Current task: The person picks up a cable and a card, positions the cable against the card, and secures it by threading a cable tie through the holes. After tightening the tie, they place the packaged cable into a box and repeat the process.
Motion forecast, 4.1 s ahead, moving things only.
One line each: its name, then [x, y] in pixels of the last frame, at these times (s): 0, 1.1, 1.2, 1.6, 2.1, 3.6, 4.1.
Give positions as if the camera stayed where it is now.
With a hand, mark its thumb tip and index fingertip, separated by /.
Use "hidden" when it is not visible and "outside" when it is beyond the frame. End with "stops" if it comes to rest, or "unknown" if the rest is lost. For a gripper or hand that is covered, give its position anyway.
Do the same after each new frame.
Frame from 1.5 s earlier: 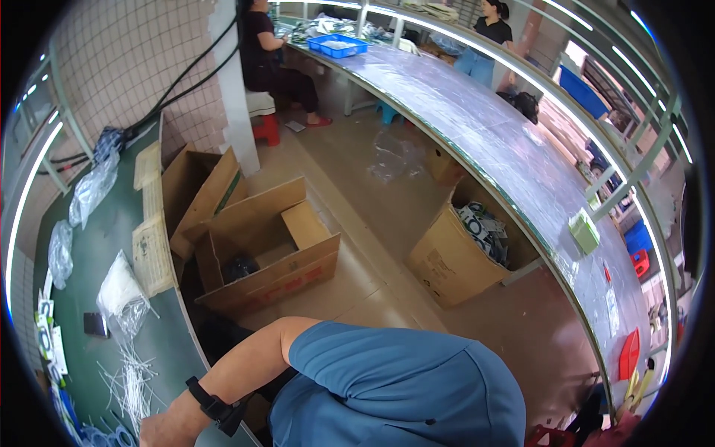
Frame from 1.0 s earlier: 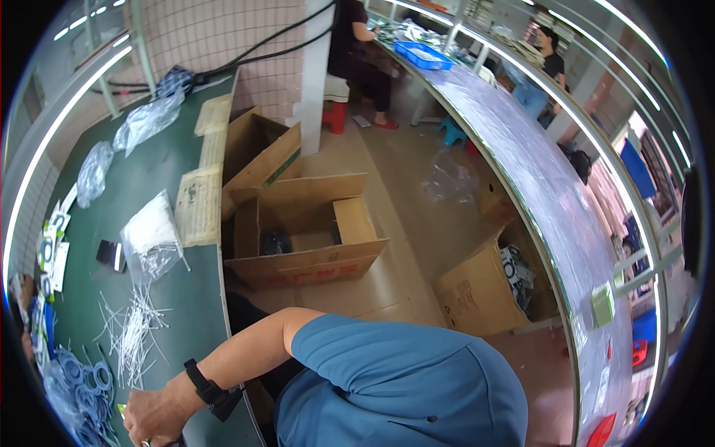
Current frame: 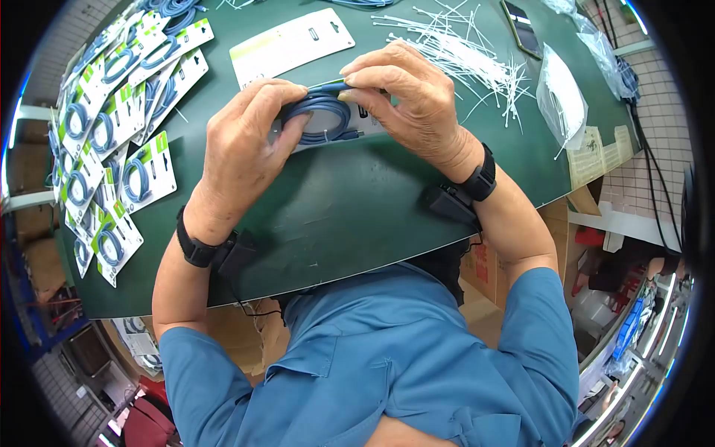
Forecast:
green and white card with coiled blue cable: [324, 116] [327, 123] [326, 124] [332, 118] [346, 117] [363, 139] [390, 129]
left hand: [300, 117]/[301, 91] [297, 127]/[302, 114] [295, 129]/[302, 117] [298, 127]/[305, 114] [288, 126]/[292, 118] [313, 144]/[316, 140] [336, 129]/[347, 123]
right hand: [349, 94]/[350, 78] [346, 116]/[355, 101] [345, 114]/[356, 101] [351, 114]/[365, 101] [419, 44]/[424, 34] [398, 51]/[399, 47] [412, 33]/[411, 43]

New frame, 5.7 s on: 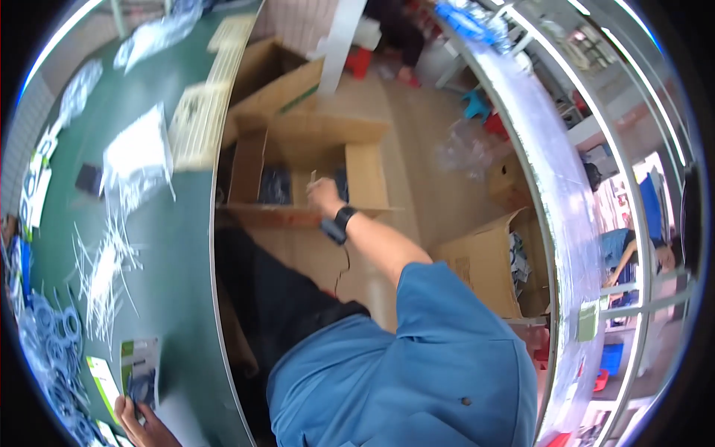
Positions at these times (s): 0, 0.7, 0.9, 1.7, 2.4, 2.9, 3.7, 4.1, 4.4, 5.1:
green and white card with coiled blue cable: [141, 374] [142, 380] [145, 382] [146, 384] [145, 374] [153, 403] [152, 396] [154, 417] [149, 414] [149, 411]
white cable tie: [313, 179] [261, 204] [263, 192] [277, 214] [197, 260] [117, 404] [94, 379] [113, 404] [129, 403] [134, 410]
left hand: [128, 403]/[121, 397] [143, 408]/[135, 406] [141, 407]/[133, 404] [138, 415]/[130, 412] [141, 408]/[135, 406] [155, 427]/[149, 426] [158, 421]/[150, 425] [164, 435]/[157, 439] stops
right hand: [306, 185]/[307, 190] [255, 195]/[258, 200] [258, 191]/[263, 193] [275, 211]/[277, 213] [188, 257]/[194, 259] [110, 403]/[111, 395] [84, 375]/[89, 371] [102, 404]/[108, 400] [112, 400]/[119, 396] [123, 409]/[132, 404]

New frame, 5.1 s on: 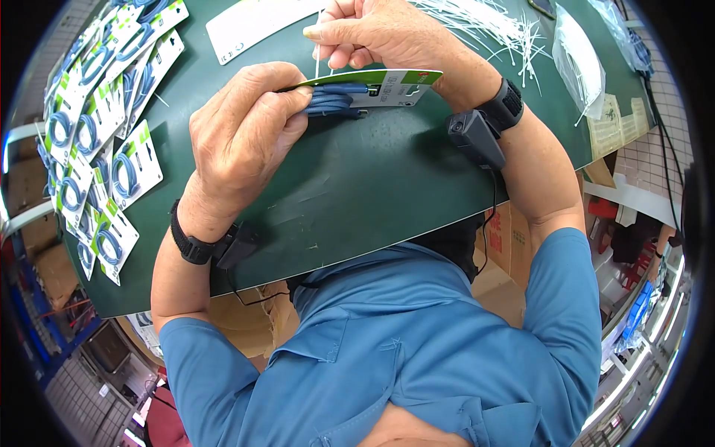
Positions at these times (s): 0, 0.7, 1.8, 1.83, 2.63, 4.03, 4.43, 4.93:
green and white card with coiled blue cable: [357, 92] [368, 91] [386, 92] [385, 91] [371, 83] [256, 97] [251, 93] [259, 103]
white cable tie: [317, 50] [329, 115] hidden hidden [392, 15] hidden hidden hidden
left hand: [298, 106]/[295, 97] [305, 112]/[297, 109] [331, 93]/[317, 94] [334, 93]/[320, 92] [345, 77]/[340, 60] [248, 57]/[246, 53] [248, 55]/[244, 49] [262, 59]/[259, 51]
right hand: [311, 29]/[326, 46] [311, 44]/[311, 54] [346, 62]/[344, 52] [348, 61]/[345, 51] outside [250, 52]/[259, 43] [244, 48]/[250, 37] [253, 54]/[256, 44]

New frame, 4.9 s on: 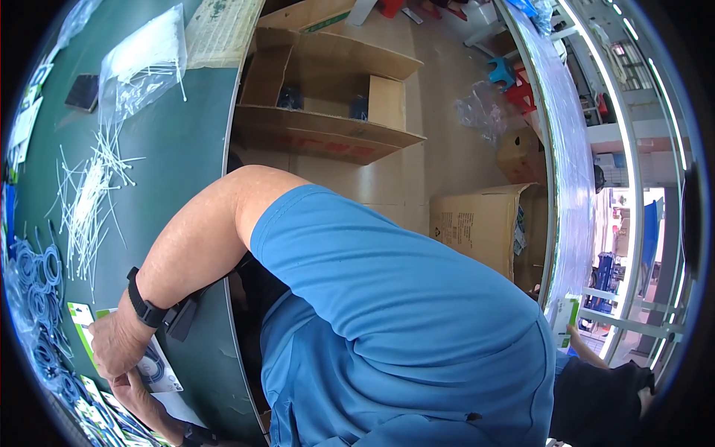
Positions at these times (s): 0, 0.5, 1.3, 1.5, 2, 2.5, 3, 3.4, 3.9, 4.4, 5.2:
green and white card with coiled blue cable: [154, 367] [159, 349] [158, 355] [158, 355] [149, 365] [144, 402] [145, 398] [144, 394] [144, 385] [153, 368] [147, 382]
white cable tie: hidden hidden [109, 367] [107, 363] [97, 377] [103, 421] [109, 414] [108, 408] [105, 407] [126, 378] [123, 391]
left hand: [126, 358]/[121, 355] [132, 352]/[128, 352] [141, 363]/[138, 361] [142, 363]/[139, 361] [135, 371]/[127, 371] [130, 407]/[121, 408] [129, 402]/[122, 406] [129, 398]/[122, 402] [130, 391]/[121, 391] [137, 373]/[128, 365] [134, 385]/[124, 374]
right hand: [122, 369]/[116, 362] [119, 349]/[116, 348] [111, 368]/[107, 361] [111, 362]/[106, 355] [102, 379]/[97, 371] [104, 421]/[97, 411] [101, 413]/[96, 405] [99, 406]/[96, 399] [99, 407]/[94, 402] [124, 379]/[123, 389] [131, 382]/[130, 399]

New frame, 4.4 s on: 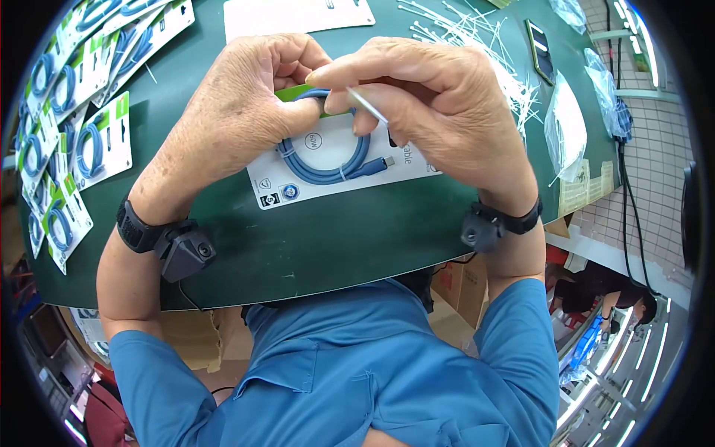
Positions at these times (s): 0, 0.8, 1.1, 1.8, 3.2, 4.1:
green and white card with coiled blue cable: [333, 145] [326, 138] [327, 142] [324, 142] [325, 94] [354, 125]
white cable tie: [366, 106] [349, 91] [347, 94] [350, 92] [279, 56] [288, 86]
left hand: [313, 104]/[326, 87] [304, 98]/[331, 84] [300, 103]/[332, 89] [301, 102]/[337, 86] [262, 67]/[293, 44] [274, 90]/[311, 66]
right hand: [357, 95]/[323, 78] [368, 123]/[373, 126] [361, 138]/[382, 140] [360, 129]/[376, 134] [416, 43]/[430, 31] [350, 111]/[329, 68]

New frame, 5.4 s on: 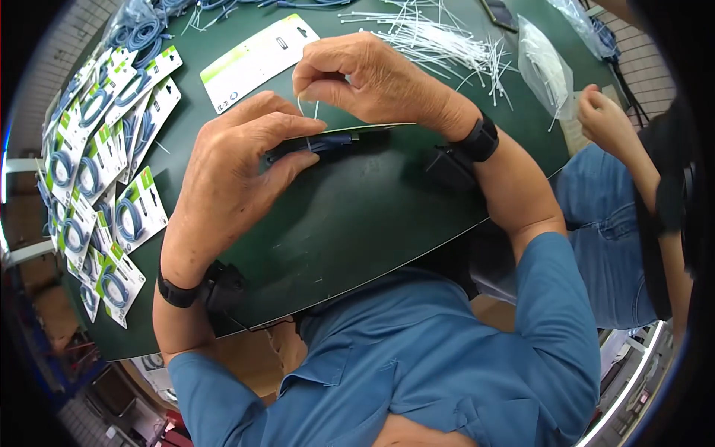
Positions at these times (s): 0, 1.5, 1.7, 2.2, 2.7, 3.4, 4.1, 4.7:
green and white card with coiled blue cable: [333, 139] [338, 123] [334, 116] [267, 62] [280, 67] [302, 61] [293, 62] [266, 71]
white cable tie: [306, 125] [307, 129] [298, 120] hidden hidden [252, 59] [251, 62] hidden
left hand: [307, 158]/[317, 124] [294, 139]/[309, 109] [283, 128]/[294, 96] [235, 71]/[237, 63] [240, 76]/[250, 67] [278, 100]/[279, 72] [273, 77]/[294, 71] [260, 79]/[274, 72]
right hand: [306, 93]/[306, 87] [307, 99]/[311, 97] [311, 86]/[313, 88] [298, 57]/[284, 50] [302, 57]/[278, 65] [319, 34]/[298, 42] [317, 24]/[305, 25] [302, 111]/[300, 104]

